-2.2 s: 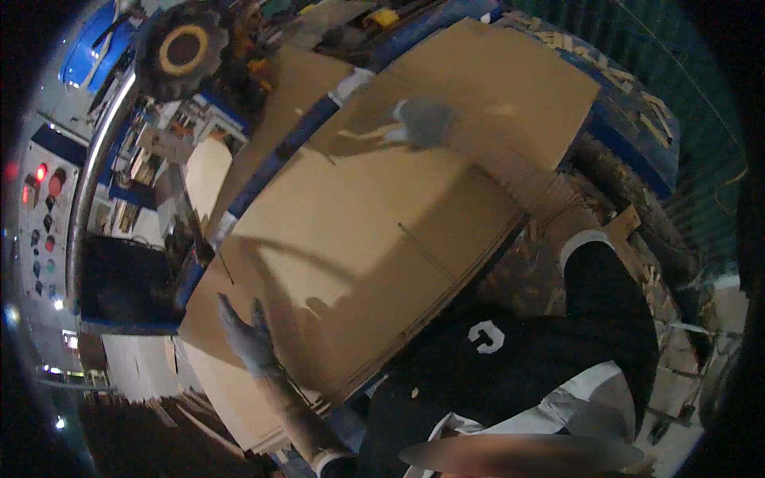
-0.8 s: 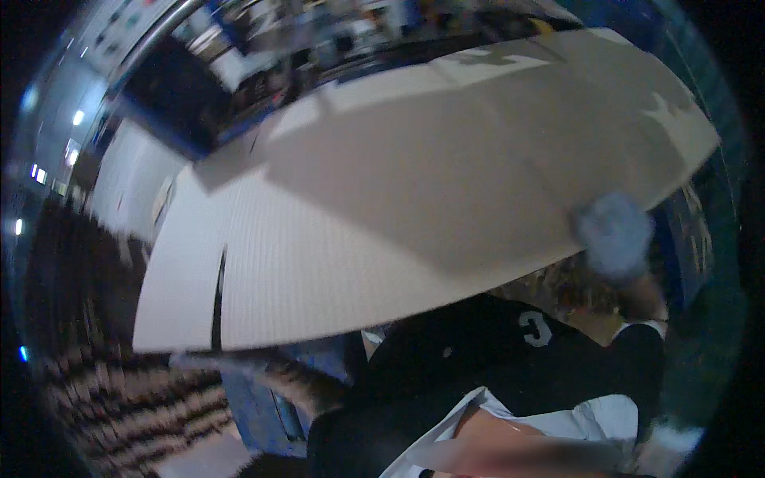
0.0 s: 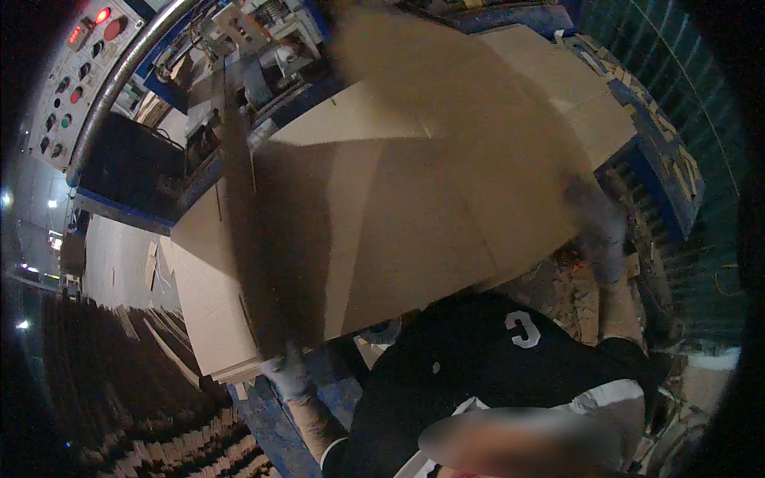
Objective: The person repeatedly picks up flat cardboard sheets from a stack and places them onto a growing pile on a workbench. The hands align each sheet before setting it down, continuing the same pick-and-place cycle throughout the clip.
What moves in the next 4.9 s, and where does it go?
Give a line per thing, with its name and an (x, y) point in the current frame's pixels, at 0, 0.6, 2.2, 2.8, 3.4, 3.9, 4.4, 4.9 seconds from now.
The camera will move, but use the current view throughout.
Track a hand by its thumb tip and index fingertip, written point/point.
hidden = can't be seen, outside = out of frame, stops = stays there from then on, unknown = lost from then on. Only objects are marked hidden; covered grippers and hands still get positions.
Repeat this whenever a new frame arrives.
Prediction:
slotted brown cardboard sheet: (400, 197) (374, 144) hidden hidden hidden hidden hidden hidden
slotted brown cardboard sheet: (400, 191) (400, 191) (397, 184) (386, 150) (322, 67) hidden hidden hidden
slotted brown cardboard sheet: hidden hidden hidden (405, 241) (405, 241) (380, 174) (376, 164) (397, 196)
left hand: (288, 330)/(268, 313) (308, 254)/(303, 221) (210, 354)/(198, 343) (318, 269)/(316, 236) (257, 210)/(222, 207) (197, 358)/(198, 363) (169, 346)/(174, 334) (346, 318)/(344, 287)
right hand: (578, 223)/(573, 203) (501, 166)/(489, 136) (636, 133)/(637, 119) (490, 192)/(476, 153) (485, 122)/(479, 99) (594, 154)/(593, 139) (603, 98)/(613, 89) (534, 239)/(517, 223)

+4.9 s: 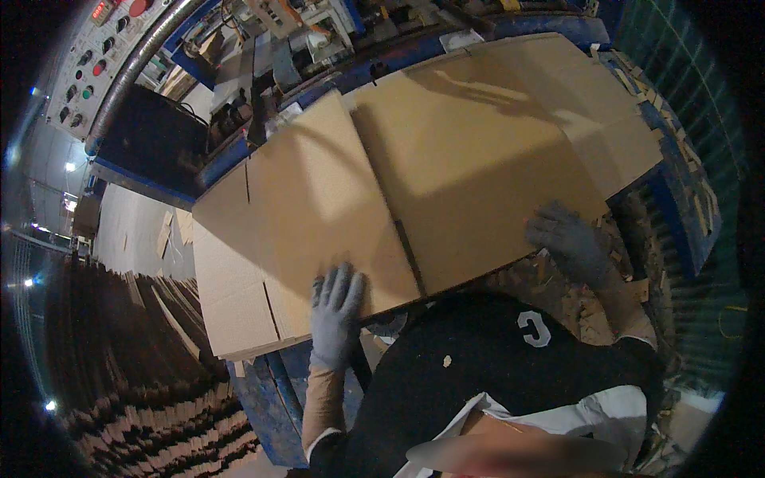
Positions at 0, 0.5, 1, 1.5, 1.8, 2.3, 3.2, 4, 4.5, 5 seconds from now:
slotted brown cardboard sheet: (418, 191) (407, 135) (376, 80) (373, 20) hidden hidden hidden hidden hidden hidden
slotted brown cardboard sheet: (412, 191) (412, 191) (412, 191) (436, 151) (421, 152) (428, 170) (382, 115) (343, 30) hidden hidden
slotted brown cardboard sheet: hidden hidden hidden hidden hidden (431, 278) (431, 278) (421, 164) (414, 163) (418, 170)
left hand: (354, 304)/(356, 274) (343, 236)/(351, 206) (308, 136)/(295, 114) (228, 317)/(224, 327) (212, 338)/(213, 337) (210, 313)/(216, 302) (319, 207)/(317, 173) (235, 325)/(221, 342) (166, 343)/(156, 330) (218, 319)/(206, 308)
right hand: (547, 250)/(533, 231) (527, 172)/(516, 127) (460, 90)/(459, 72) (607, 166)/(628, 161) (621, 144)/(634, 139) (665, 109)/(665, 95) (494, 157)/(483, 120) (617, 168)/(636, 161) (632, 156)/(646, 156) (653, 153)/(657, 136)

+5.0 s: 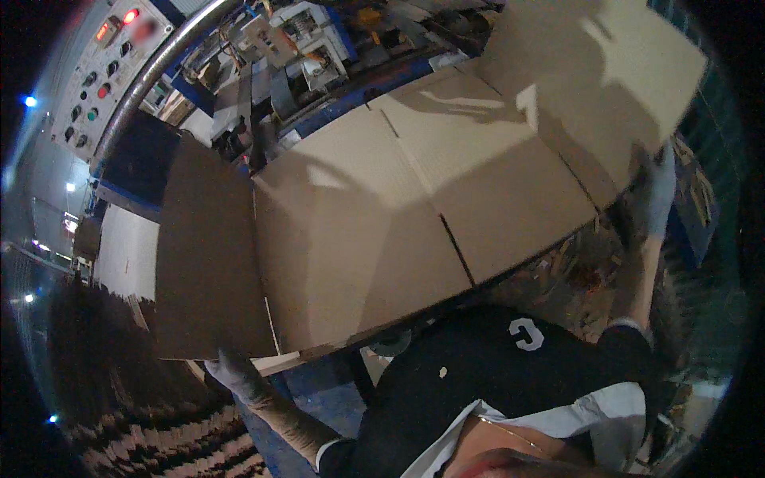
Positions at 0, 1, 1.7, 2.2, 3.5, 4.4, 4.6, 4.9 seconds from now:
slotted brown cardboard sheet: (412, 191) (363, 113) hidden hidden hidden hidden hidden hidden
slotted brown cardboard sheet: hidden (403, 205) (409, 185) (410, 179) (383, 153) (320, 50) hidden hidden
slotted brown cardboard sheet: hidden hidden hidden hidden (419, 236) (403, 186) stops
left hand: (224, 340)/(212, 330) (324, 186)/(314, 154) (229, 348)/(221, 369) (208, 333)/(199, 347) (317, 255)/(319, 226) (246, 336)/(235, 356) (223, 324)/(212, 330) (228, 336)/(223, 356)
right hand: (639, 153)/(643, 136) (467, 138)/(462, 111) (604, 190)/(603, 170) (612, 157)/(617, 141) (508, 184)/(495, 154) (602, 173)/(610, 162) (596, 167)/(601, 156) (614, 158)/(616, 144)

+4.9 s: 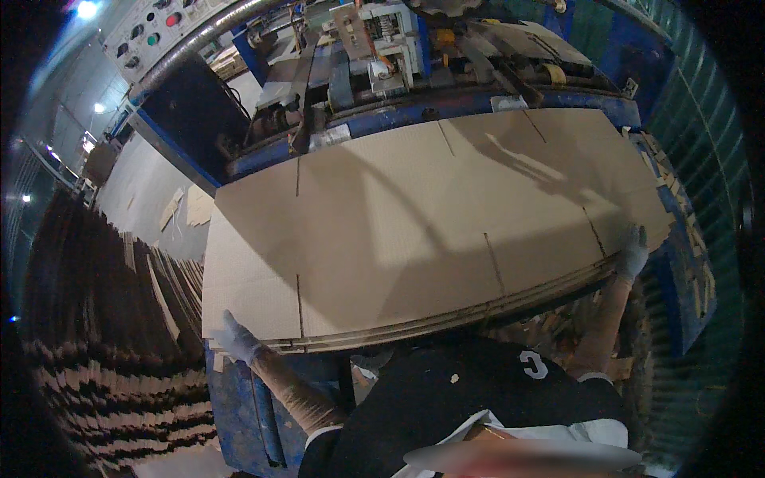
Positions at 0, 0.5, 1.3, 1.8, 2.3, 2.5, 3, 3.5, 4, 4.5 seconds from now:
slotted brown cardboard sheet: (442, 209) (407, 219) (453, 199) (430, 136) (390, 112) (390, 112) hidden hidden hidden hidden
slotted brown cardboard sheet: hidden (429, 227) (429, 227) (429, 227) (429, 227) (429, 227) (418, 219) (440, 229) (443, 219) (426, 137)
left hand: (221, 305)/(208, 322) (205, 306)/(206, 296) (353, 291)/(369, 266) (360, 180)/(368, 155) (290, 231)/(258, 236) (237, 304)/(219, 324) (162, 320)/(159, 307) (236, 321)/(226, 308) (357, 316)/(372, 289) (352, 194)/(356, 164)
right hand: (632, 235)/(637, 222) (670, 169)/(672, 152) (557, 266)/(550, 238) (522, 175)/(520, 149) (554, 196)/(556, 178) (614, 228)/(624, 222) (632, 224)/(645, 222) (638, 248)/(650, 234) (534, 297)/(525, 272) (507, 191)/(504, 159)

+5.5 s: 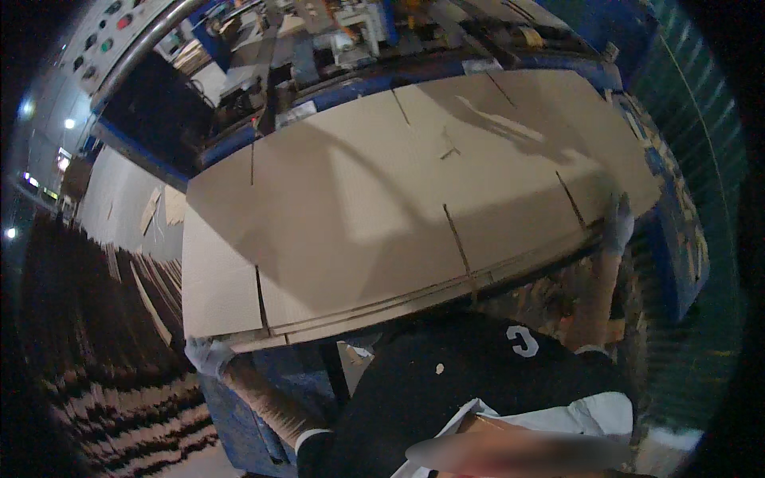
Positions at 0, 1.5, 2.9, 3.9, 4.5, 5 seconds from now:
slotted brown cardboard sheet: (412, 185) (390, 98) hidden hidden hidden hidden
slotted brown cardboard sheet: hidden (411, 202) (428, 209) (384, 99) (345, 29) hidden
slotted brown cardboard sheet: hidden hidden (600, 146) (600, 146) (600, 146) (372, 195)
left hand: (191, 327)/(190, 323) (327, 166)/(320, 134) (251, 328)/(240, 311) (332, 146)/(324, 119) (225, 312)/(206, 335) (147, 326)/(135, 318)
right hand: (609, 200)/(621, 190) (475, 145)/(471, 114) (601, 251)/(607, 229) (486, 127)/(485, 101) (608, 205)/(616, 202) (629, 185)/(641, 174)

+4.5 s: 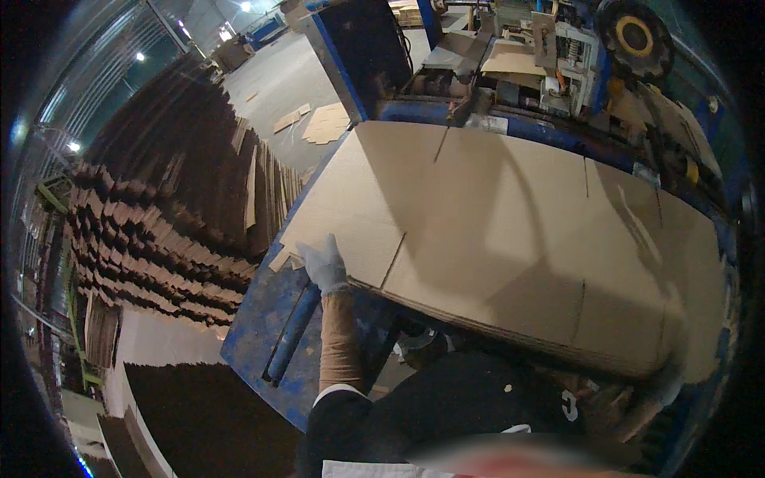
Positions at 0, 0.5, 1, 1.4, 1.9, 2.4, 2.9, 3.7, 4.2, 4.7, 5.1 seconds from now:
slotted brown cardboard sheet: (514, 233) (522, 225) (557, 255) (563, 241) (568, 176) (572, 115) (572, 115) hidden hidden hidden hidden
slotted brown cardboard sheet: hidden (541, 256) (541, 256) (541, 256) (541, 256) (541, 256) (541, 256) (546, 244) (534, 228) (561, 250) (559, 244)
left hand: (333, 235)/(299, 241) (269, 196)/(257, 183) (388, 260)/(384, 235) (448, 274)/(472, 258) (496, 201)/(505, 172) (472, 186)/(443, 147) (326, 226)/(304, 225) (331, 217)/(330, 215) (292, 219)/(288, 214) (366, 254)/(361, 229) (447, 279)/(477, 257)
right hand: (669, 357)/(675, 359) (693, 351)/(705, 347) (642, 383)/(657, 366) (605, 356)/(612, 330) (625, 272)/(637, 241) (649, 273)/(658, 255) (672, 339)/(681, 341) (676, 342)/(687, 337) (700, 347)/(708, 342) (645, 369)/(661, 353) (590, 356)/(599, 332)

